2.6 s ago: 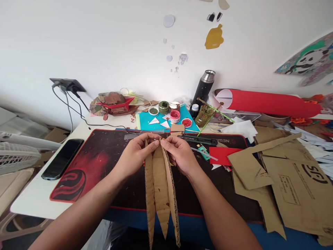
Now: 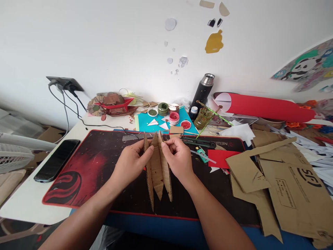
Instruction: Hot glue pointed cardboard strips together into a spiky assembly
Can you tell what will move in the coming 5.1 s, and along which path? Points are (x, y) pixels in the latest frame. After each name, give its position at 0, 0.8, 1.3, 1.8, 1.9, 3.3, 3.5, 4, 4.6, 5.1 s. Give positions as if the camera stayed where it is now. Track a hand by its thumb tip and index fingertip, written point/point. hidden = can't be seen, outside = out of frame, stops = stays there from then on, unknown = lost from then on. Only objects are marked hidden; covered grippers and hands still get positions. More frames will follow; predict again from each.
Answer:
pointed cardboard strip assembly: (157, 168) (152, 166) (159, 167) (160, 167) (160, 167) (162, 169) (162, 168) (162, 165) (159, 154) (160, 157)
left hand: (155, 146)/(157, 144) (155, 142)/(160, 139) (157, 143)/(161, 139) (159, 144)/(160, 133) (159, 144)/(160, 133) (161, 145)/(161, 135) (162, 145)/(162, 135) (165, 141)/(165, 132) (163, 130)/(162, 124) (164, 133)/(163, 128)
right hand: (162, 143)/(165, 149) (161, 144)/(165, 150) (163, 142)/(166, 148) (163, 142)/(165, 145) (162, 142)/(164, 144) (164, 141)/(166, 144) (165, 141)/(166, 144) (167, 138)/(169, 141) (162, 128)/(165, 131) (164, 132)/(166, 135)

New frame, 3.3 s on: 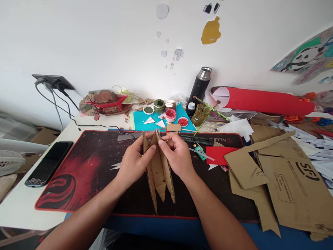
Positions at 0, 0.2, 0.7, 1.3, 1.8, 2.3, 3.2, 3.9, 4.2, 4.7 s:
pointed cardboard strip assembly: (158, 169) (159, 169) (158, 165) (155, 154) (157, 156) stops
left hand: (157, 144)/(157, 134) (158, 144)/(158, 134) (161, 140)/(161, 130) (158, 128)/(157, 122) (159, 132)/(159, 126) (160, 133)/(159, 127) (160, 133)/(159, 127) (161, 133)/(160, 125) (160, 133)/(160, 125) (159, 130)/(158, 127)
right hand: (159, 141)/(162, 143) (160, 140)/(162, 143) (163, 137)/(165, 140) (158, 127)/(161, 130) (160, 130)/(162, 134) (159, 131)/(162, 134) (159, 132)/(162, 134) (160, 131)/(162, 134) stops

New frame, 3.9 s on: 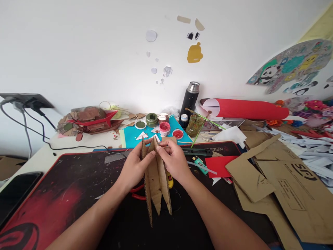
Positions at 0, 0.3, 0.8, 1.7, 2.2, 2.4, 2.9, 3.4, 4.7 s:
pointed cardboard strip assembly: (155, 177) (155, 176) (155, 177) (155, 174) (138, 156) (135, 155) (135, 158) (132, 158) (145, 163)
yellow hot glue gun: (170, 182) (170, 182) (170, 182) (170, 182) (170, 182) (170, 182) (160, 165) (163, 162) (149, 138)
left hand: (158, 149)/(154, 140) (157, 148)/(155, 140) (155, 146)/(154, 142) (158, 151)/(158, 143) (135, 135)/(137, 132) (135, 136)/(137, 132) (136, 135)/(139, 134) (129, 134)/(134, 133) (139, 143)/(142, 135)
right hand: (155, 146)/(158, 149) (156, 145)/(158, 149) (158, 144)/(158, 148) (161, 142)/(160, 146) (162, 146)/(162, 151) (162, 167)/(168, 168) (164, 169)/(168, 172) (166, 165)/(172, 167) (150, 146)/(156, 156)

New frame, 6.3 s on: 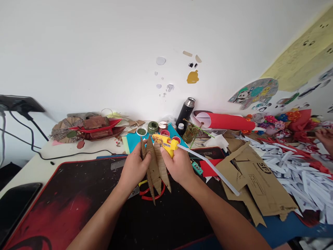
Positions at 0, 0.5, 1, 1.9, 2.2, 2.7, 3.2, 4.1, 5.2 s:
right hand: (162, 148)/(166, 159) (161, 147)/(164, 156) (162, 147)/(162, 155) (161, 147)/(160, 150) (162, 147)/(161, 151) (161, 148)/(162, 153) (161, 147)/(162, 153) (162, 149)/(164, 157) (163, 153)/(166, 161)

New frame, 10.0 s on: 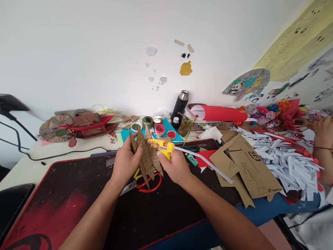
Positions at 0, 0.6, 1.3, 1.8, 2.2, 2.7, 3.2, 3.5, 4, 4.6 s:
pointed cardboard strip assembly: (146, 155) (118, 142) (136, 158) (144, 165) (143, 165) (144, 166) stops
yellow hot glue gun: (164, 147) (162, 160) (152, 173) (160, 177) stops
left hand: (142, 144)/(139, 133) (111, 131)/(108, 123) (134, 137)/(134, 133) (147, 144)/(146, 145) (146, 142)/(144, 149) (146, 145)/(146, 146) (148, 146)/(147, 140) (148, 147)/(149, 141) (148, 147)/(149, 141) (149, 146)/(151, 149)
right hand: (158, 152)/(162, 161) (160, 165)/(162, 161) (157, 173)/(156, 166) (157, 144)/(157, 148) (153, 141)/(154, 146) (154, 142)/(156, 147) stops

